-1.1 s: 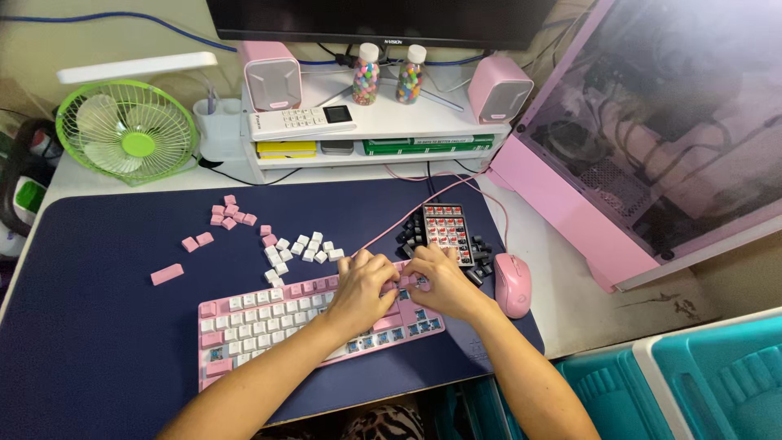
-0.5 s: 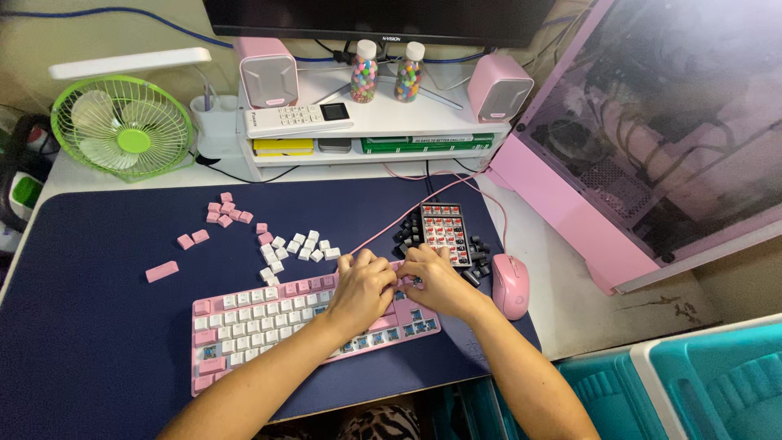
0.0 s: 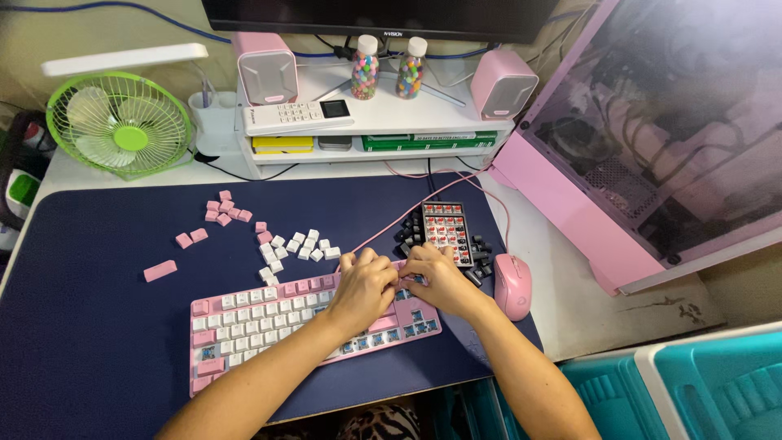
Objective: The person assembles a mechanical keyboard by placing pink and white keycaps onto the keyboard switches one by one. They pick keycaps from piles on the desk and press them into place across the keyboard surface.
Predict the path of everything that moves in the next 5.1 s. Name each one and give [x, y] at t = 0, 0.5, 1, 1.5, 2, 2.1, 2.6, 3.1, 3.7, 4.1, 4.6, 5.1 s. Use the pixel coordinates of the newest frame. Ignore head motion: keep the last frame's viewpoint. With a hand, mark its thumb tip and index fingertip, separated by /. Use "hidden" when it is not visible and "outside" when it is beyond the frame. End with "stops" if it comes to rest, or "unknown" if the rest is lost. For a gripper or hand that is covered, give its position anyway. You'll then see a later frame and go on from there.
small pink keycap: [244, 215] [244, 215] [244, 215] [244, 215] [244, 215] [244, 215] [244, 215] [251, 207] [351, 215] [407, 256] [411, 285] [411, 290]
left hand: [395, 288]/[394, 287] [396, 287]/[394, 285] [396, 287]/[395, 286] [395, 275]/[394, 272] [314, 247]/[314, 246] [286, 237]/[288, 233] [242, 224]/[251, 209] [250, 220]/[246, 203] [350, 228]/[348, 211] [406, 268]/[407, 254] [407, 295]/[408, 280] [408, 299]/[407, 286]
right hand: [406, 291]/[403, 280] [404, 289]/[402, 281] [405, 289]/[405, 284] [411, 279]/[406, 273] [335, 245]/[329, 241] [317, 238]/[313, 235] [287, 226]/[283, 218] [272, 222]/[266, 211] [358, 220]/[358, 211] [415, 264]/[412, 249] [418, 296]/[415, 280] [414, 298]/[414, 288]

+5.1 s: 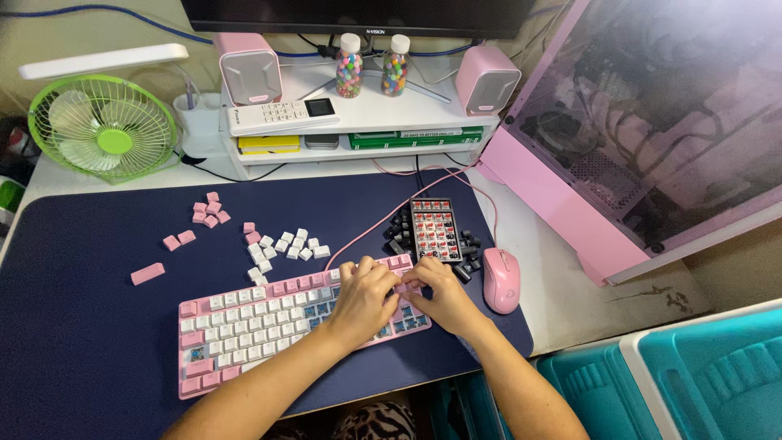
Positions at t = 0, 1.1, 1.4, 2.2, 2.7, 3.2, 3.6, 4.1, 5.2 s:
small pink keycap: [401, 288] [392, 290] [393, 290] hidden hidden [392, 289] [387, 279] hidden hidden
left hand: [398, 298]/[397, 284] [390, 300]/[389, 291] [390, 299]/[388, 293] [388, 298]/[386, 296] [384, 299]/[386, 299] [384, 288]/[384, 287] [370, 276]/[371, 276] [321, 267]/[321, 261] [190, 221]/[199, 197]
right hand: [404, 296]/[404, 286] [394, 302]/[394, 286] [395, 302]/[395, 288] [398, 297]/[393, 291] [398, 298]/[396, 300] [402, 292]/[403, 289] [406, 254]/[401, 248] [337, 234]/[339, 232] [262, 210]/[258, 210]

